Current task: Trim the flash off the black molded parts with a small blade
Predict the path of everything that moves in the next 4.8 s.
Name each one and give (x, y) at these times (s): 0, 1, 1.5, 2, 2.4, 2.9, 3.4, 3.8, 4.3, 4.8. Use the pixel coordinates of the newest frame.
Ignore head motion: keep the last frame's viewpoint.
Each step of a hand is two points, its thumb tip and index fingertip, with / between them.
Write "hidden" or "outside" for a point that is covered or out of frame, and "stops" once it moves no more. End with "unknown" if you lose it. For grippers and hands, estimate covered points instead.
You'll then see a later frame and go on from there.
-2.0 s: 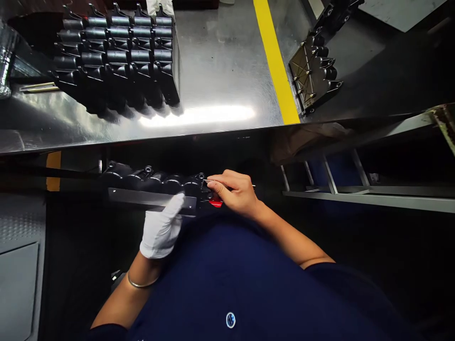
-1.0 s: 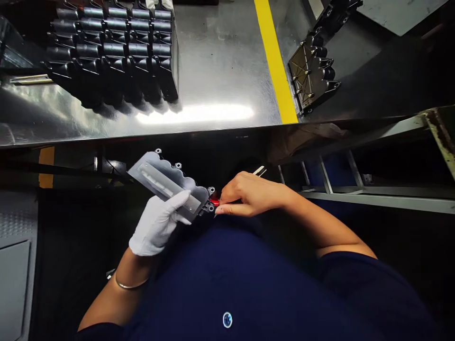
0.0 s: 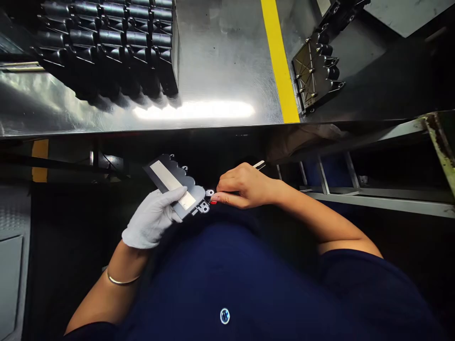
black molded plastic part: (176, 188) (192, 175) (191, 202) (193, 213) (193, 215) (194, 216) (194, 209) stops
small thin-handled trimming blade: (240, 179) (224, 182) (223, 176) (223, 194) (223, 196) (224, 194) stops
left hand: (185, 189)/(190, 181) (186, 188)/(185, 183) (182, 180)/(173, 197) (190, 190)/(183, 205) (191, 192)/(184, 206) (192, 194)/(183, 208) (185, 190)/(178, 204) (186, 192)/(180, 206) (191, 186)/(182, 204) (189, 187)/(181, 204)
right hand: (212, 201)/(225, 200) (198, 198)/(195, 164) (215, 175)/(201, 173) (215, 201)/(199, 191) (215, 201)/(198, 193) (212, 196)/(200, 192) (209, 188)/(212, 199) (209, 191)/(210, 201) (212, 195)/(218, 206) (214, 197)/(217, 207)

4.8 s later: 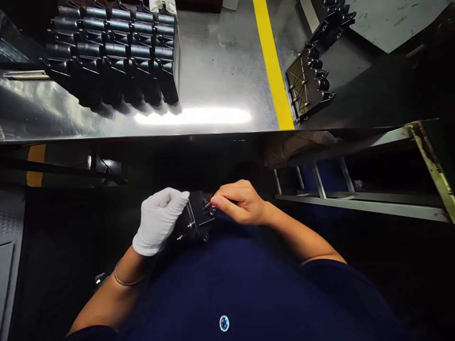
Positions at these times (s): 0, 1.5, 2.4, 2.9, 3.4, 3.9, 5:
black molded plastic part: (196, 214) (194, 206) (189, 201) (190, 203) (190, 200) (196, 200) (187, 55)
small thin-handled trimming blade: (226, 199) (230, 190) (230, 182) (228, 186) (230, 192) (233, 200) hidden
left hand: (188, 192)/(180, 209) (186, 182)/(178, 203) (186, 169)/(187, 190) (184, 172)/(188, 190) (181, 174)/(178, 194) (182, 178)/(179, 197) (184, 149)/(184, 155)
right hand: (213, 201)/(216, 211) (203, 215)/(220, 203) (212, 182)/(215, 188) (208, 187)/(211, 193) (212, 194)/(213, 202) (219, 220)/(223, 215) (188, 49)/(194, 43)

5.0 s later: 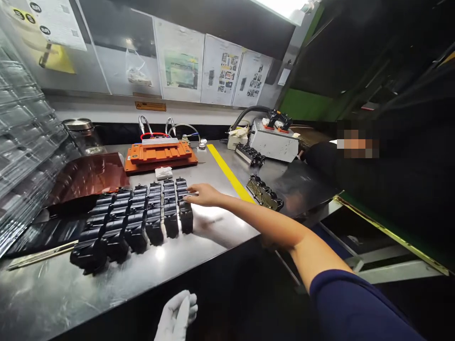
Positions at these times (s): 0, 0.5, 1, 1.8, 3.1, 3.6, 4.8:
black molded plastic part: (246, 156) (250, 159) (228, 178) (209, 289) (209, 295) stops
small thin-handled trimming blade: hidden hidden hidden (231, 220) (242, 242) (242, 244) (252, 259)
right hand: (184, 199)/(186, 192) (250, 160)/(254, 157) (235, 181)/(238, 176) (223, 215)/(221, 215) (221, 245)/(222, 247) (222, 244)/(225, 247) (228, 267)/(232, 268)

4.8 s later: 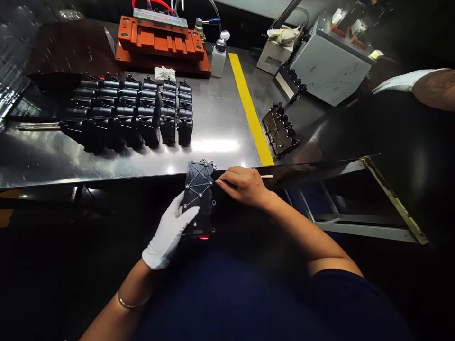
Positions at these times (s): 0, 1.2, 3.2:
black molded plastic part: (198, 197) (199, 196) (188, 210)
small thin-handled trimming blade: (243, 179) (242, 181) (235, 196)
right hand: (218, 179)/(222, 182) (219, 179)/(222, 183) (214, 199)/(210, 193)

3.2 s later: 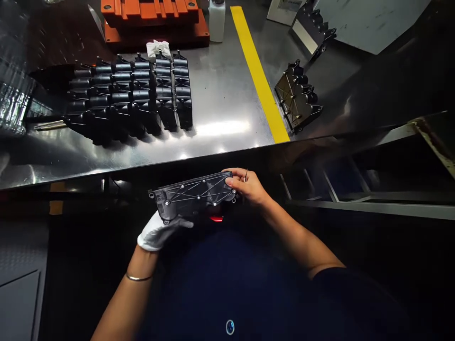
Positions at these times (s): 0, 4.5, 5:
black molded plastic part: (196, 195) (161, 195) (186, 208)
small thin-handled trimming blade: (244, 178) (217, 213) (217, 187)
right hand: (221, 183)/(217, 177) (202, 226)/(200, 223) (202, 190)/(202, 188)

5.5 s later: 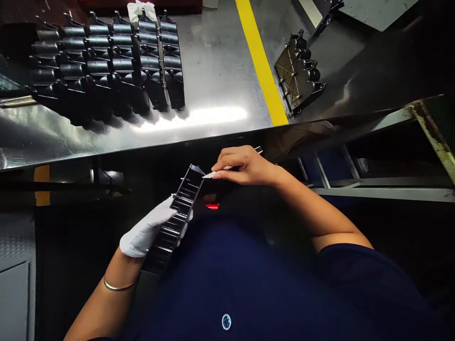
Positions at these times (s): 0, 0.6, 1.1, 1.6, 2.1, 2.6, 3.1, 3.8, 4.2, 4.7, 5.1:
black molded plastic part: (175, 220) (174, 227) (186, 209) (190, 183) (192, 195) (182, 191) (184, 199) (188, 212) (188, 205) (197, 198) (181, 181)
small thin-handled trimming blade: (232, 165) (230, 160) (227, 172) (237, 169) (238, 177) (237, 175) (238, 174) (226, 184) (228, 180) (222, 190) (221, 180)
left hand: (179, 208)/(188, 208) (180, 214)/(196, 216) (190, 201)/(199, 193) (196, 201)/(174, 177) (199, 212)/(184, 186) (193, 200)/(176, 185) unknown
right hand: (214, 179)/(214, 177) (211, 180)/(210, 178) (205, 166)/(206, 177) (209, 177)/(215, 174) (209, 203)/(227, 189) (219, 180)/(220, 184) (213, 182)/(221, 188) (208, 222)/(220, 197) (202, 210)/(216, 190) (205, 202)/(208, 191) (206, 175)/(207, 174)

